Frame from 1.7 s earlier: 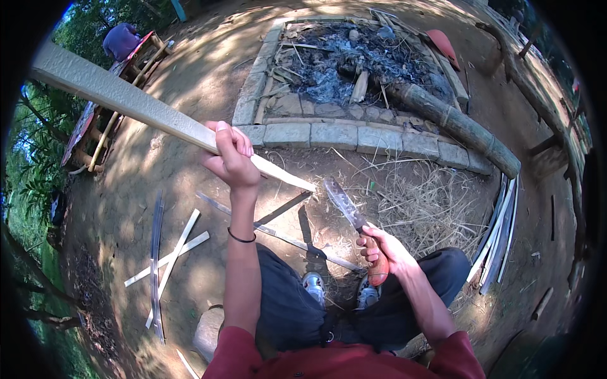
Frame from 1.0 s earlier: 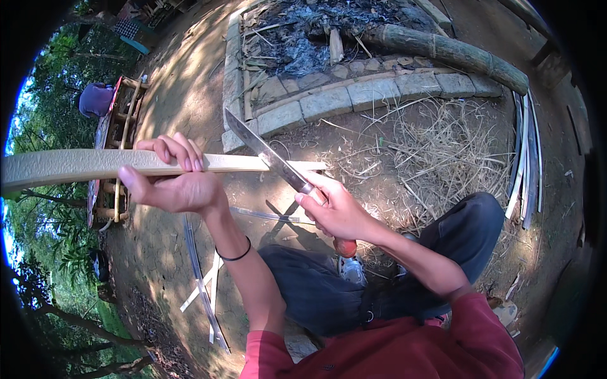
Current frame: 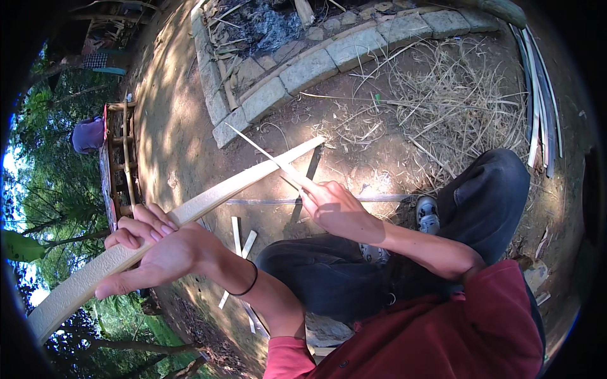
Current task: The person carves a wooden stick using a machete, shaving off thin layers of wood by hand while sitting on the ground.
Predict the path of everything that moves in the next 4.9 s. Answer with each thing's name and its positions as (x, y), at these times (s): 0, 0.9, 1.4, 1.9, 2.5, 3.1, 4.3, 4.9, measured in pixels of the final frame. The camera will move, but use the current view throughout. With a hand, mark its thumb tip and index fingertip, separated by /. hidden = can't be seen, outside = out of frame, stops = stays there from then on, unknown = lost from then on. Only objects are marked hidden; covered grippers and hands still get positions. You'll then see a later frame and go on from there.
machete with reddish wooden handle: (286, 171) (255, 183) (290, 165) (286, 168) (271, 178) (289, 167) (297, 164) (298, 164)
left hand: (98, 302)/(127, 238) (101, 304)/(129, 245) (103, 311)/(132, 247) (103, 304)/(131, 248) (103, 309)/(137, 259) (104, 306)/(136, 254) (105, 307)/(136, 251) (103, 307)/(134, 257)
right hand: (303, 200)/(293, 172) (293, 212)/(279, 182) (310, 194)/(299, 166) (303, 201)/(294, 178) (304, 211)/(290, 185) (312, 199)/(307, 188) (317, 196)/(310, 183) (317, 192)/(312, 174)

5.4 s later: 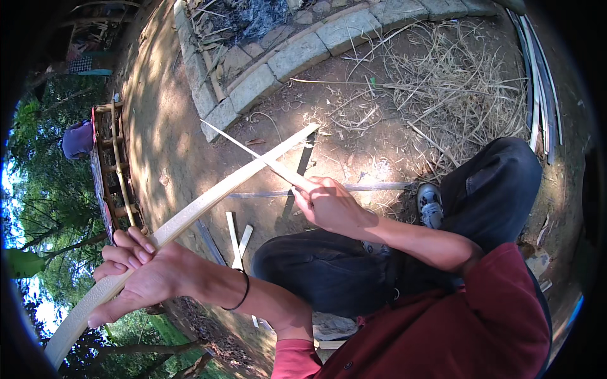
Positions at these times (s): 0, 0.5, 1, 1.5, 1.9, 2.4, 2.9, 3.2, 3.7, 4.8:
machete with reddish wooden handle: (269, 163) (289, 157) (255, 175) (286, 159) (285, 158) (271, 162) (306, 145) (274, 159) (298, 148) (296, 144)
left hand: (99, 340)/(122, 276) (100, 351)/(124, 280) (99, 350)/(122, 282) (98, 352)/(122, 277) (101, 353)/(122, 278) (100, 350)/(122, 279) (96, 337)/(121, 273) (97, 341)/(120, 277) (94, 340)/(121, 275) (92, 334)/(121, 278)
right hand: (300, 199)/(297, 189) (308, 191)/(302, 175) (296, 208)/(292, 194) (303, 195)/(296, 169) (306, 191)/(299, 173) (304, 193)/(299, 179) (320, 174)/(317, 164) (304, 190)/(301, 182) (316, 180)/(307, 163) (313, 168)/(305, 146)

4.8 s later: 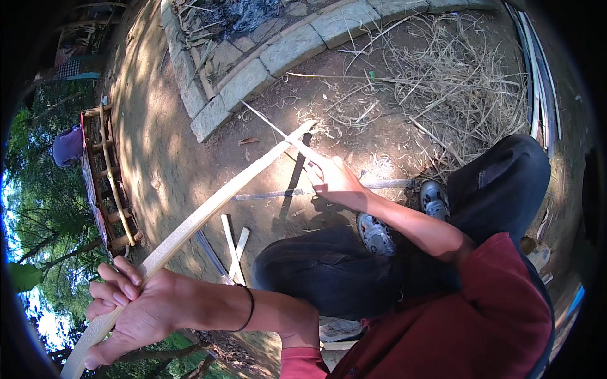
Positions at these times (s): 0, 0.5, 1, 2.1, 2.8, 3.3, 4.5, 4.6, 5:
long pale bamboo strip: (169, 246) (166, 248) (165, 251) (166, 248) (164, 240) (155, 228) (172, 230) (176, 230) (174, 224)
machete with reddish wooden handle: (295, 143) (283, 151) (302, 138) (312, 131) (335, 144) (325, 141) (275, 152) (251, 166) (272, 148)
left hand: (98, 378)/(117, 313) (100, 366)/(117, 309) (99, 365)/(117, 308) (93, 374)/(110, 309) (89, 372)/(105, 302) (80, 353)/(96, 293) outside/(106, 298) outside/(108, 294) outside/(112, 294)
right hand: (313, 169)/(305, 145) (310, 192)/(305, 182) (313, 171)/(313, 170) (324, 152)/(318, 131) (347, 162)/(341, 140) (329, 158)/(323, 131) (299, 200)/(289, 169) (296, 204)/(287, 177) (307, 191)/(298, 171)

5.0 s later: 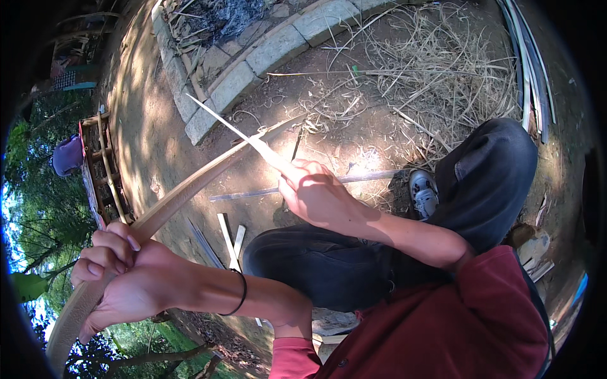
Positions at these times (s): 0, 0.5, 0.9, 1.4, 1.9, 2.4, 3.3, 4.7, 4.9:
long pale bamboo strip: (162, 211) (160, 216) (112, 263) (107, 272) (106, 264) (103, 272) (80, 265) (167, 228) (170, 224)
machete with reddish wooden handle: (255, 144) (270, 138) (281, 136) (292, 127) (318, 126) (318, 130) (237, 159) (244, 164) (244, 167)
left hand: (101, 356)/(107, 272) (99, 361)/(104, 282) (103, 335)/(115, 266) (106, 336)/(118, 267) (101, 325)/(118, 258) (105, 327)/(114, 255) (84, 306)/(98, 240) (104, 369)/(112, 280) (104, 373)/(110, 280)
right hand: (290, 184)/(280, 164) (304, 175)/(300, 166) (301, 162)/(290, 132) (307, 152)/(299, 129) (332, 144)/(323, 122) (332, 153)/(326, 131) (265, 184)/(241, 147) (281, 201)/(261, 168) (279, 205)/(259, 167)

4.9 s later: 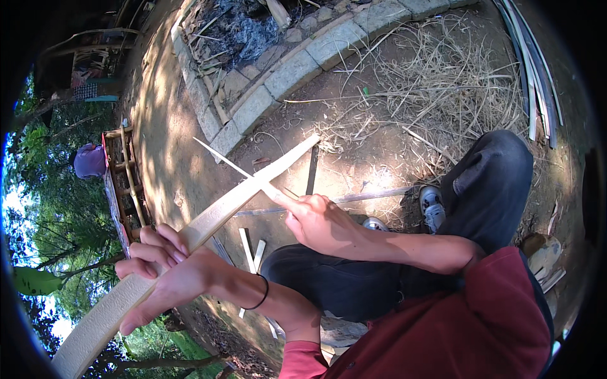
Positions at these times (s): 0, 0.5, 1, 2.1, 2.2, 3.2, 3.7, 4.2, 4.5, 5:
long pale bamboo strip: (201, 228) (201, 225) (199, 229) (196, 224) (194, 224) (192, 226) (185, 231) (177, 239) (172, 243) (178, 243)
machete with reddish wooden handle: (263, 185) (280, 168) (258, 190) (256, 187) (274, 175) (252, 196) (293, 183) (297, 182) (295, 182) (281, 188)
left hand: (128, 343)/(145, 270) (128, 339)/(143, 269) (125, 337)/(142, 272) (122, 333)/(137, 269) (120, 332)/(136, 268) (116, 327)/(136, 269) (116, 323)/(137, 267) (120, 324)/(141, 267) (124, 325)/(142, 266) (126, 334)/(145, 268)
right hand: (293, 219)/(275, 186) (300, 208)/(285, 188) (290, 222)/(271, 192) (295, 220)/(281, 198) (298, 216)/(289, 199) (292, 224)/(275, 201) (305, 202)/(292, 173) (318, 213)/(297, 173) (309, 208)/(297, 172) (311, 213)/(294, 190)

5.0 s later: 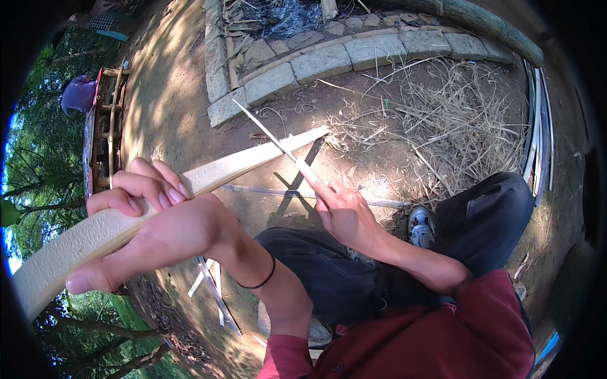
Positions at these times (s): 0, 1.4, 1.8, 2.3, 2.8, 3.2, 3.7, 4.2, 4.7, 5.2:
long pale bamboo strip: (196, 181) (217, 162) (213, 154) (200, 173) (204, 172) stops
machete with reddish wooden handle: (299, 164) (308, 153) (323, 147) (311, 155) (307, 152) (310, 153) (309, 153) (303, 152) (300, 156) (288, 153)
left hand: (83, 308)/(130, 207) (89, 235)/(142, 184) (91, 245)/(148, 173) (78, 283)/(125, 201) (73, 287)/(117, 209) (76, 288)/(122, 206) (77, 286)/(118, 208) (76, 285)/(118, 207) (73, 284)/(118, 203) (75, 289)/(120, 211)
right hand: (322, 199)/(313, 170) (323, 184)/(319, 156) (330, 180)/(326, 168) (324, 186)/(318, 168) (317, 192)/(313, 173) (322, 188)/(318, 172) (320, 186)/(318, 160) (317, 190)/(313, 172) (317, 186)/(315, 168) (312, 189)/(307, 166)

